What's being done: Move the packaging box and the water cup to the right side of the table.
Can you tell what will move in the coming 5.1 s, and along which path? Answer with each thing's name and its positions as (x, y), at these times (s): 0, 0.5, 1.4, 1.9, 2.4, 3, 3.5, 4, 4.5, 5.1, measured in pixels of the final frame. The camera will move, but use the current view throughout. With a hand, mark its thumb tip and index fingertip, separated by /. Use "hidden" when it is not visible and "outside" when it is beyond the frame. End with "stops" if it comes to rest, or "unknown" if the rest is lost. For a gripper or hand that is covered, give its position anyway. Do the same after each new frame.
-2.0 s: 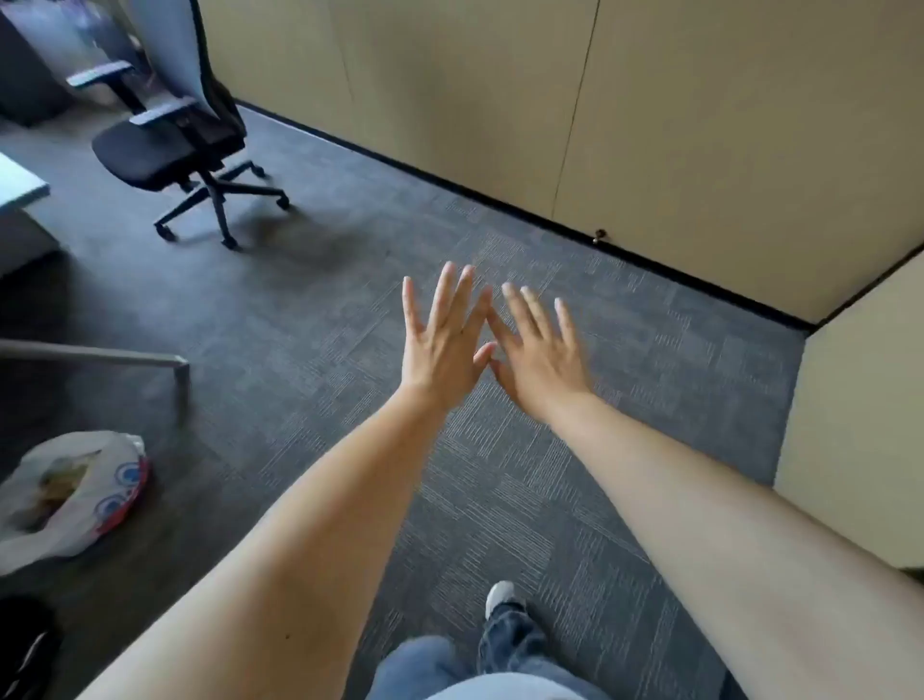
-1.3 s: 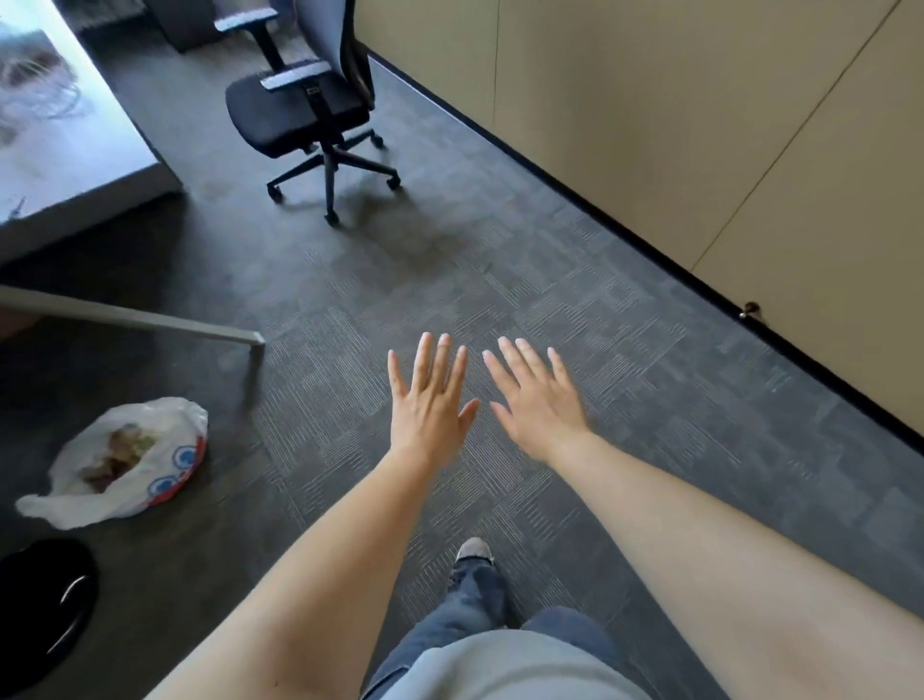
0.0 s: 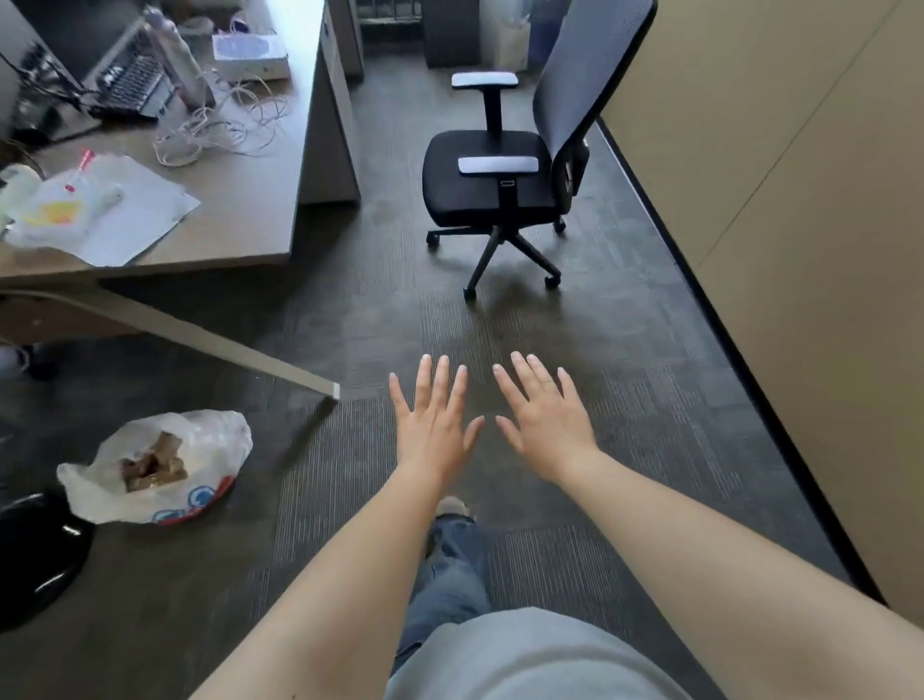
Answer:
white box with blue circle: (250, 55) (250, 55) (250, 55) (250, 55) (250, 55) (250, 55) (247, 52) (254, 56) (269, 8) outside
left hand: (481, 410)/(459, 358) (413, 275)/(394, 236) (403, 162)/(379, 139) (342, 116)/(322, 95) (299, 96)/(275, 79) (270, 54)/(263, 55) (253, 49)/(237, 67) (236, 39)/(239, 59) outside/(244, 9) outside
right hand: (499, 426)/(505, 375) (426, 272)/(428, 234) (409, 158)/(401, 135) (357, 107)/(349, 88) (308, 87)/(294, 69) (288, 62)/(283, 54) (257, 31)/(253, 25) (253, 22)/(260, 34) outside outside

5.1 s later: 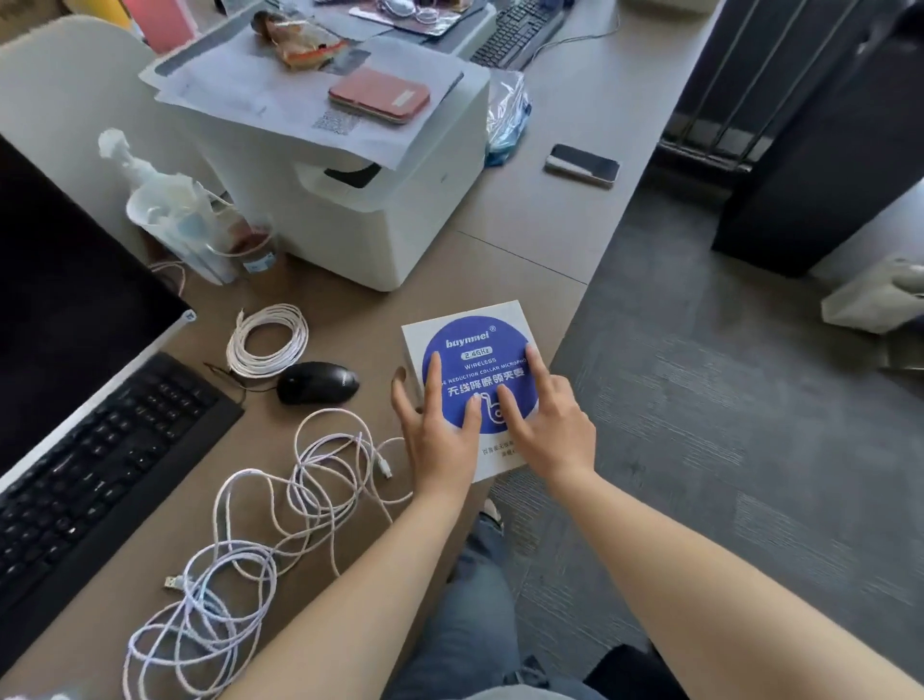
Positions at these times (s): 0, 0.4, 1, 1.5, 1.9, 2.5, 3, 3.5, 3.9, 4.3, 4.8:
white box with blue circle: (478, 382) (514, 340) (526, 287) (553, 262) (533, 251) (520, 213) (514, 200) stops
left hand: (475, 397)/(432, 353) (511, 347)/(479, 307) (528, 292)/(491, 266) (566, 260)/(521, 256) (540, 246)/(498, 244) (527, 204)/(489, 210) (521, 188)/(485, 196) (516, 210)/(488, 221) (537, 327)/(506, 339) (561, 478)/(531, 511) (517, 635)/(477, 682)
right hand: (503, 388)/(533, 341) (537, 339)/(567, 303) (550, 278)/(565, 241) (577, 243)/(569, 207) (553, 231)/(542, 200) (536, 193)/(524, 168) (532, 184)/(519, 161) (527, 207)/(503, 198) (544, 304)/(504, 302) (566, 463)/(517, 470) (511, 628)/(450, 630)

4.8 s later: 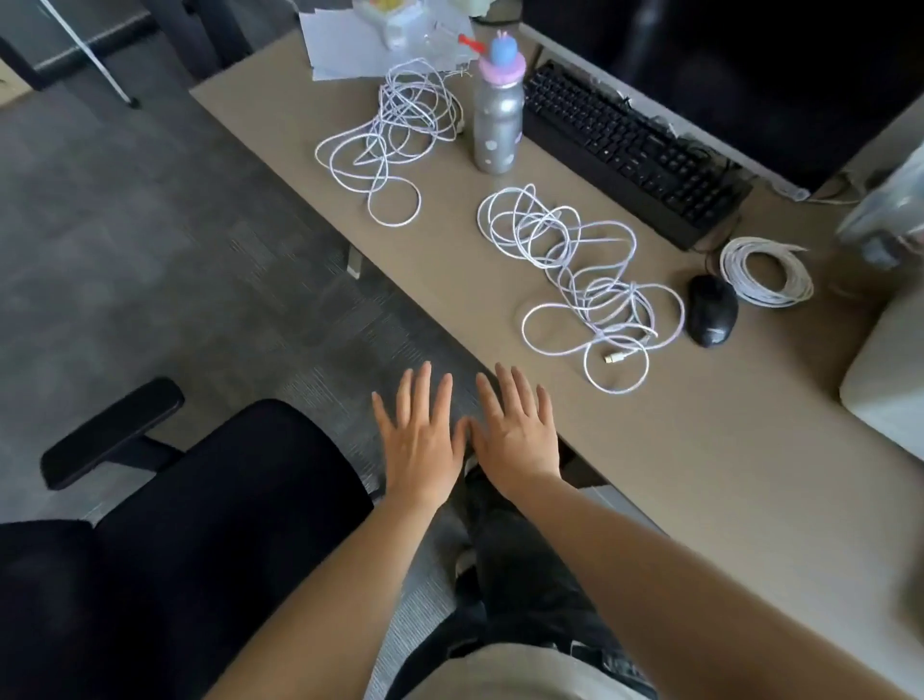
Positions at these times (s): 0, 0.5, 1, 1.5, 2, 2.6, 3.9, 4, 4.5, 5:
water bottle with pink and blue lid: (498, 107) (498, 107) (498, 107) (502, 111) (553, 76) (672, 170) outside outside outside outside
left hand: (462, 420)/(443, 381) (450, 279)/(438, 241) (466, 161)/(463, 131) (505, 125)/(492, 74) (556, 91)/(547, 46) (668, 207)/(692, 149) outside outside outside outside
right hand: (472, 411)/(484, 364) (457, 272)/(474, 241) (481, 176)/(513, 157) (485, 128)/(532, 96) (516, 81)/(578, 61) (612, 181)/(709, 187) (899, 459)/outside (922, 475)/outside outside outside

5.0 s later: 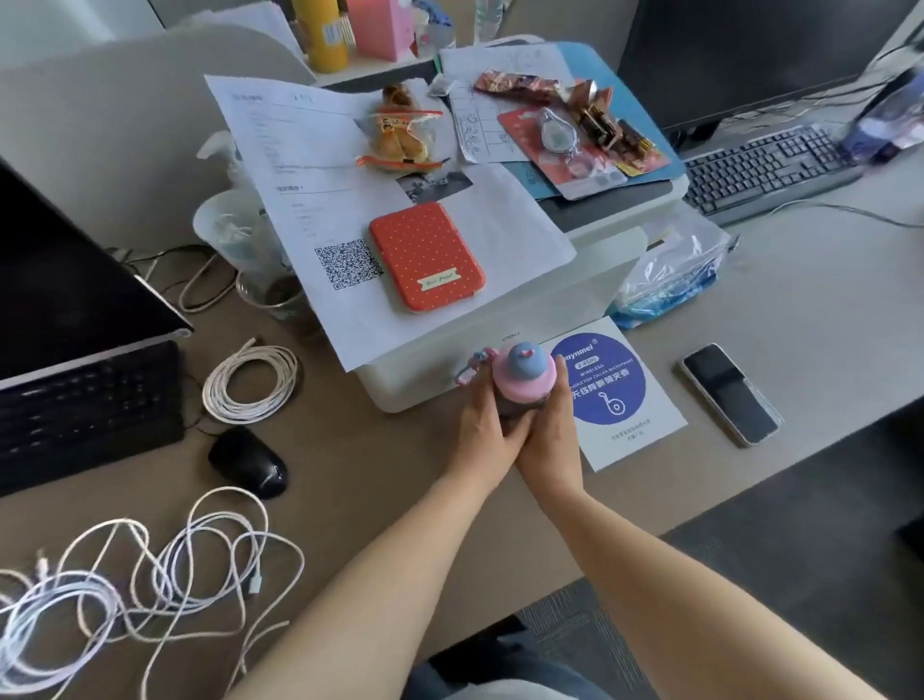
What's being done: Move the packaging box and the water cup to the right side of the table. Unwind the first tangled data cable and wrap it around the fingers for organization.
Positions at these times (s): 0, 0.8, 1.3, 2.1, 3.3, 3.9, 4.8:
water bottle with pink and blue lid: (521, 381) (484, 425) hidden hidden hidden hidden hidden
left hand: (530, 413)/(487, 357) (183, 581)/(185, 545) outside outside outside outside outside
right hand: (503, 401)/(556, 357) (224, 565)/(231, 531) outside outside outside outside outside

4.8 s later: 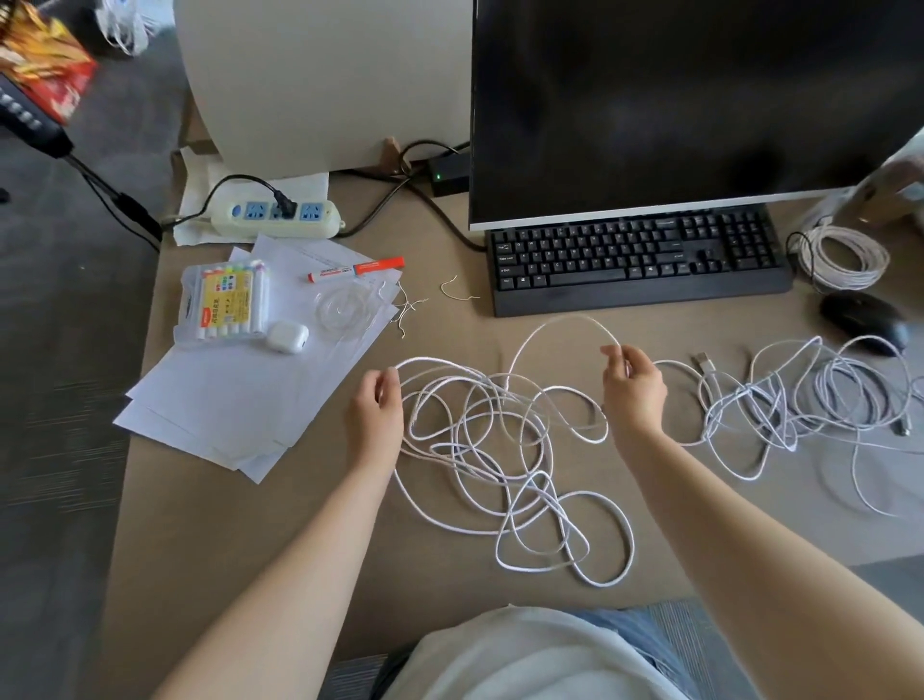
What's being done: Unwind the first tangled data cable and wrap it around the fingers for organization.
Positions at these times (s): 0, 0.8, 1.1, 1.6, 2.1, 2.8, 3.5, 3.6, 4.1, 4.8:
tangled white data cable: (494, 455) (513, 458) (504, 454) (500, 448) (490, 439) (506, 381) (496, 418) (496, 418) (503, 422) (506, 437)
left hand: (386, 370)/(392, 394) (451, 382)/(454, 375) (464, 402)/(469, 380) (469, 393)/(473, 401) (443, 386)/(439, 402) (497, 419)/(486, 384) (407, 287)/(389, 313) (420, 267)/(415, 291) (427, 367)/(424, 335) (426, 455)/(433, 427)
right hand: (617, 349)/(598, 348) (607, 385)/(593, 390) (595, 414)/(587, 418) (502, 427)/(551, 388) (551, 387)/(546, 376) (579, 261)/(562, 275) (646, 337)/(643, 352) (637, 348)/(639, 361) (600, 378)/(641, 343) (568, 431)/(557, 421)

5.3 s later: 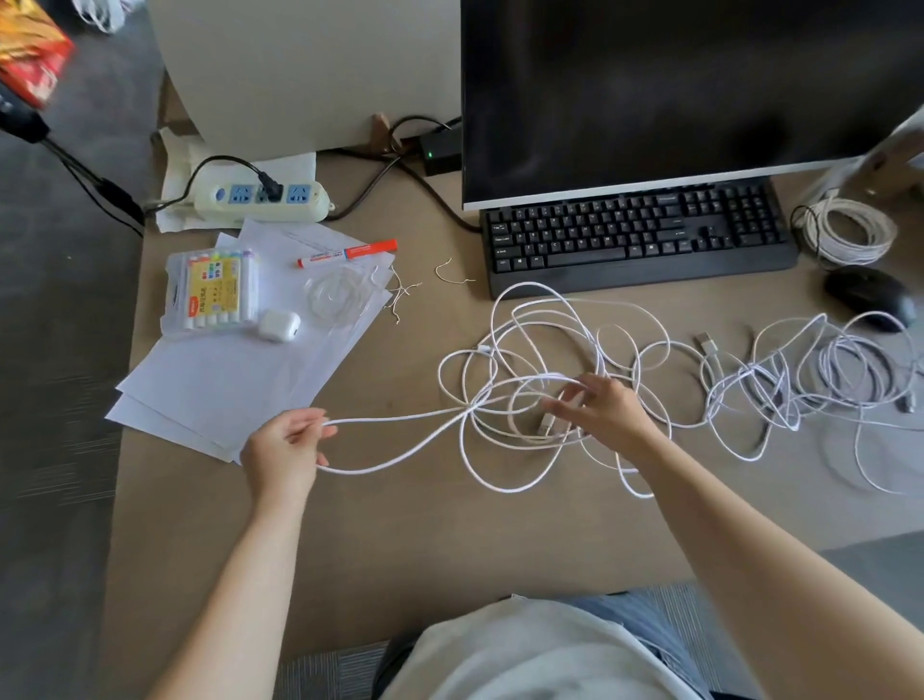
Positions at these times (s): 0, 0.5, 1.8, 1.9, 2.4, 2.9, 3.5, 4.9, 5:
tangled white data cable: (527, 390) (511, 407) (518, 412) (518, 412) (529, 418) (514, 419) (516, 426) (508, 437) (503, 434)
left hand: (314, 428)/(323, 417) (364, 420)/(370, 411) (283, 450)/(279, 451) (334, 420)/(335, 409) (484, 411)/(487, 413) (312, 363)/(309, 400) (238, 449)/(233, 450) (496, 363)/(491, 389) (469, 354)/(453, 380)
right hand: (544, 400)/(564, 405) (582, 349)/(581, 388) (613, 368)/(593, 395) (605, 369)/(585, 393) (603, 387)/(584, 392) (641, 377)/(621, 375) (645, 376)/(627, 383) (582, 392)/(552, 364) (573, 399)/(552, 363)

